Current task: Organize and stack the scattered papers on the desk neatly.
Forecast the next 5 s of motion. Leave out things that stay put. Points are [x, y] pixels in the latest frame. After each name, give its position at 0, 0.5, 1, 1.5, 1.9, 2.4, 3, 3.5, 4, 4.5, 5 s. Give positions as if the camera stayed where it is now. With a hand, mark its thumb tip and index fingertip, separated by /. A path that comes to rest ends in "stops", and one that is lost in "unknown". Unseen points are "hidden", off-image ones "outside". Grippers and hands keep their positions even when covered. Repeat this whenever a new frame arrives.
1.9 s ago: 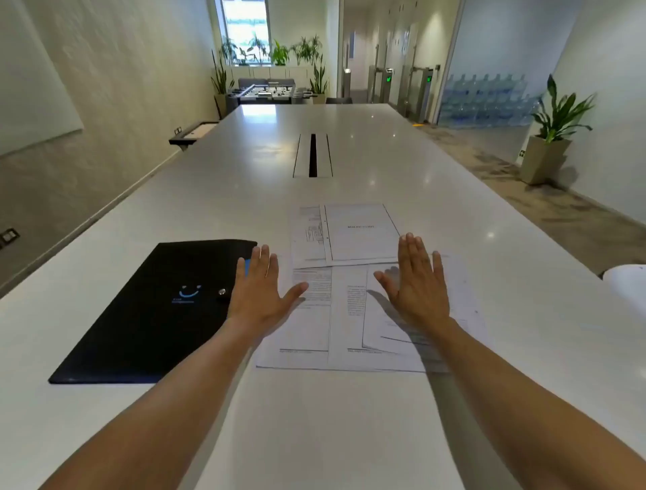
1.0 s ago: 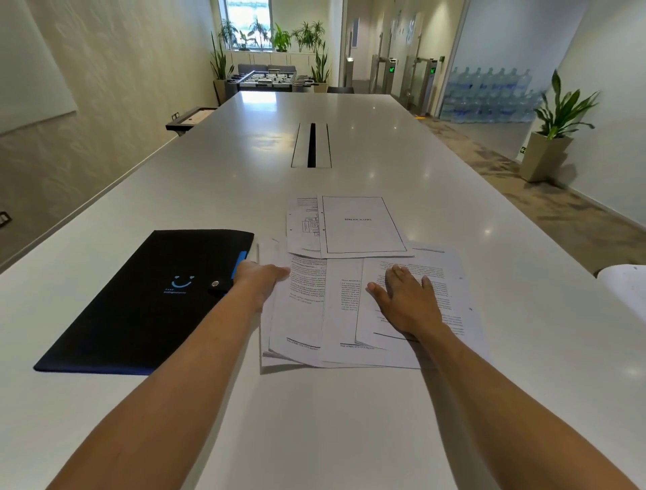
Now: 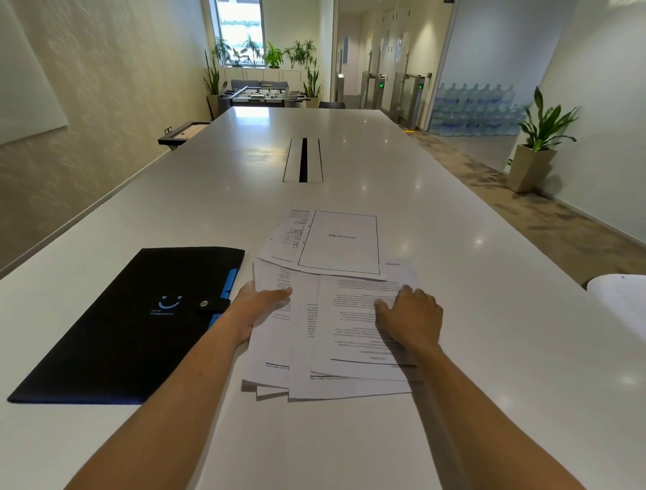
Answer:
stack of printed papers: [335, 328] [317, 333] [319, 329] [317, 327] [317, 326] [322, 330] [323, 334] [320, 330] [319, 322] [318, 320] [296, 292]
bibliography title sheet: [341, 241] [341, 241] [333, 237] [331, 230] [327, 230] [345, 232] [316, 303] [315, 302] [312, 295] [312, 292] [298, 268]
sheet with printed diagram: [289, 236] [289, 236] [289, 236] [289, 236] [289, 236] [289, 236] [289, 236] [289, 236] [297, 207] [322, 200] [390, 190]
left hand: [292, 293]/[282, 286] [298, 304]/[292, 288] [295, 308]/[286, 289] [295, 306]/[286, 287] [295, 306]/[285, 288] [293, 304]/[285, 288] [293, 299]/[278, 288] [293, 305]/[282, 284] [291, 301]/[275, 272] [290, 299]/[280, 272] [273, 267]/[267, 235]
right hand: [380, 298]/[404, 294] [331, 312]/[353, 295] [366, 259]/[389, 266] [359, 272]/[372, 268] [365, 254]/[367, 257] [406, 262]/[406, 257] [374, 306]/[387, 318] [347, 239]/[361, 248] [328, 229]/[347, 244] [358, 221]/[370, 217] [418, 229]/[429, 216]

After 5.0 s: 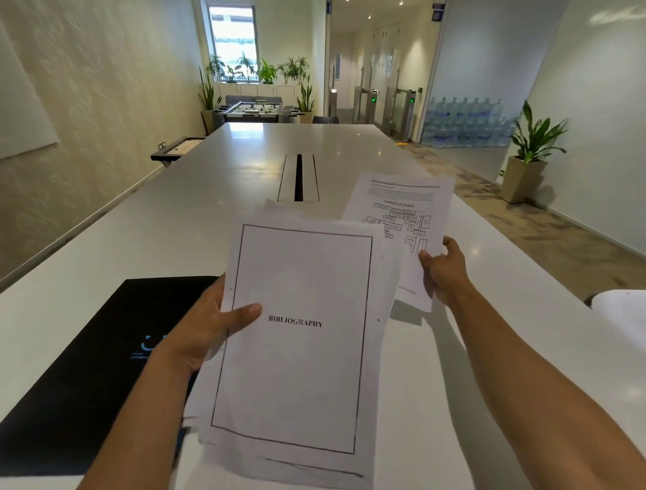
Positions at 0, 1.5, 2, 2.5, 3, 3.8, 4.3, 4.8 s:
stack of printed papers: [293, 338] [332, 246] [339, 283] [345, 280] [345, 279] [352, 274] [337, 242] [350, 263]
bibliography title sheet: [296, 325] [330, 246] [339, 283] [345, 280] [345, 279] [352, 274] [337, 242] [350, 263]
left hand: [267, 308]/[260, 270] [289, 241]/[252, 198] [281, 253]/[271, 240] [301, 263]/[302, 253] [302, 290]/[305, 277] [313, 294]/[310, 279] [313, 271]/[307, 266] [329, 303]/[319, 288]
right hand: [422, 255]/[432, 240] [390, 250]/[394, 226] [391, 283]/[407, 246] [395, 282]/[395, 257] [398, 303]/[394, 290] [402, 317]/[394, 300] [390, 309]/[412, 304] [402, 304]/[409, 284]

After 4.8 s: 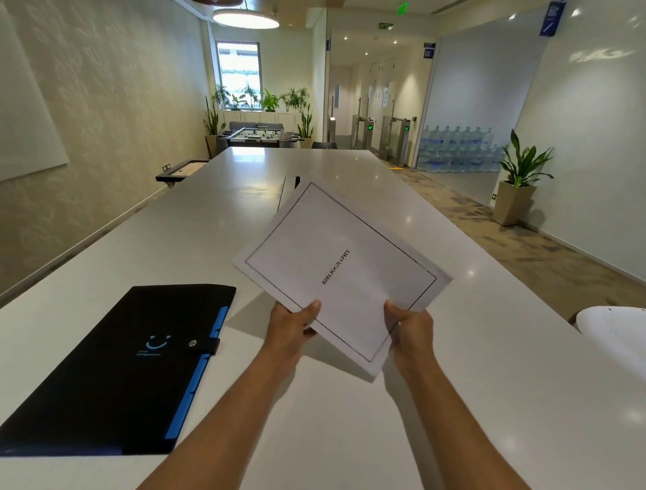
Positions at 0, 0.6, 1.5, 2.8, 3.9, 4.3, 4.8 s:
stack of printed papers: [338, 270] [334, 306] [328, 292] [319, 267] [327, 278] [329, 278] [326, 321]
bibliography title sheet: [338, 270] [334, 306] [328, 292] [319, 267] [327, 278] [329, 278] [326, 316]
left hand: [319, 304]/[310, 292] [283, 281]/[280, 271] [282, 299]/[267, 288] [287, 269]/[260, 275] [292, 279]/[281, 264] [295, 288]/[283, 275] [284, 308]/[271, 294]
right hand: [384, 306]/[391, 289] [392, 307]/[391, 296] [377, 301]/[379, 292] [345, 315]/[351, 304] [360, 291]/[369, 273] [362, 296]/[368, 283] [365, 327]/[372, 308]

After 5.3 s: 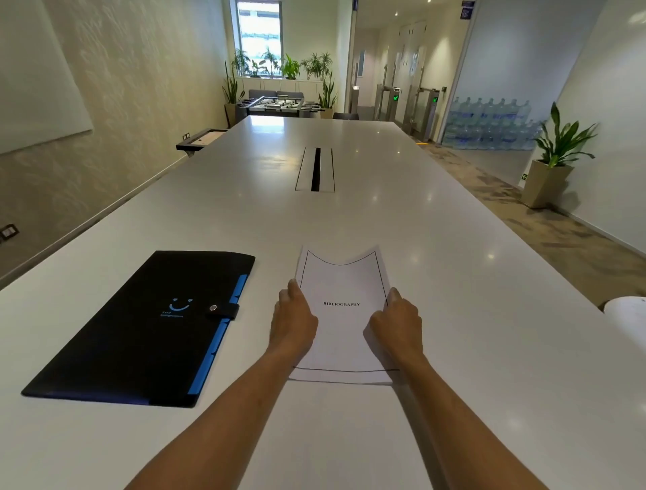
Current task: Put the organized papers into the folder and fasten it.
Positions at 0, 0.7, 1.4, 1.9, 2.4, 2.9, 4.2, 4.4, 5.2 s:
black folder with blue dividers: [149, 323] [149, 323] [153, 323] [153, 323] [153, 324] [178, 315] [211, 291] [211, 294] [215, 303]
left hand: [306, 309]/[291, 279] [296, 291]/[287, 275] [205, 313]/[210, 295] [204, 316]/[206, 287] [226, 306]/[219, 286] [247, 313]/[251, 281] [224, 262]/[229, 217] [243, 269]/[250, 253] [293, 316]/[267, 303]
right hand: [387, 323]/[388, 312] [368, 292]/[381, 287] [212, 311]/[223, 313] [212, 316]/[218, 308] [235, 293]/[241, 277] [268, 278]/[269, 269] [295, 263]/[294, 255] [297, 267]/[298, 254] [374, 300]/[393, 299]

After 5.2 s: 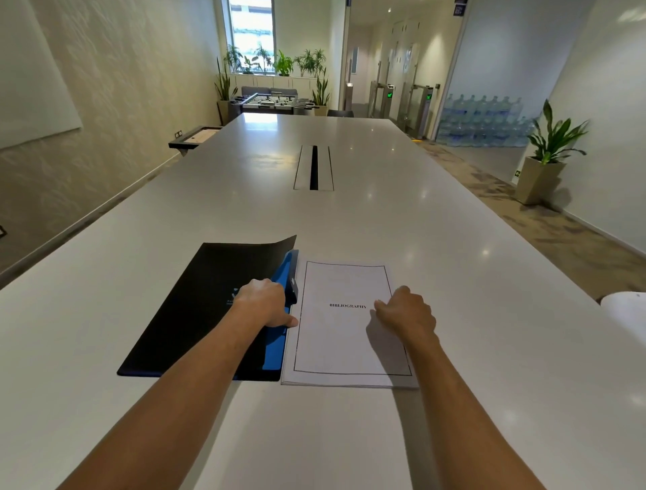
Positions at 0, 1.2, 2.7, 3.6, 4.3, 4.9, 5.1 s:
black folder with blue dividers: [219, 308] [217, 308] [264, 307] [315, 315] stops
stack of printed papers: [348, 316] [346, 315] [348, 280] [363, 357] hidden hidden hidden
bibliography title sheet: [348, 311] [347, 309] [347, 273] hidden hidden hidden hidden
left hand: [298, 318]/[271, 306] [295, 319]/[270, 300] [300, 269]/[301, 261] [363, 276]/[361, 274] [389, 316]/[372, 299] [361, 303]/[365, 296] [364, 303]/[367, 297]
right hand: [380, 301]/[399, 300] [379, 294]/[386, 301] [387, 274]/[384, 252] [347, 293]/[353, 279] [391, 294]/[396, 283] [373, 303]/[367, 297] [371, 305]/[365, 300]

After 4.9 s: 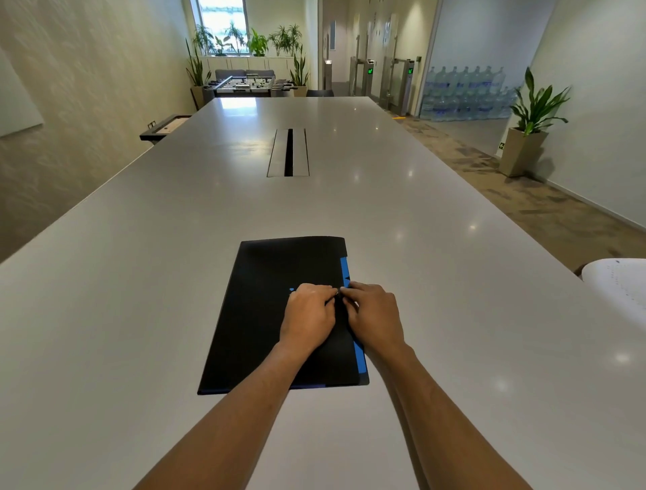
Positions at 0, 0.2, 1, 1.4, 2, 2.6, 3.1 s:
black folder with blue dividers: [286, 311] [286, 311] [287, 310] [292, 310] [274, 240] [256, 211] [254, 206]
left hand: [334, 295]/[338, 287] [337, 295]/[340, 288] [290, 297]/[272, 275] [264, 293]/[232, 276] [232, 240]/[231, 229] [222, 215]/[230, 212] [222, 204]/[231, 203]
right hand: [345, 294]/[340, 288] [344, 296]/[338, 291] [336, 310]/[359, 305] [340, 306]/[359, 304] [312, 248]/[326, 242] [284, 217]/[298, 211] [277, 209]/[295, 206]

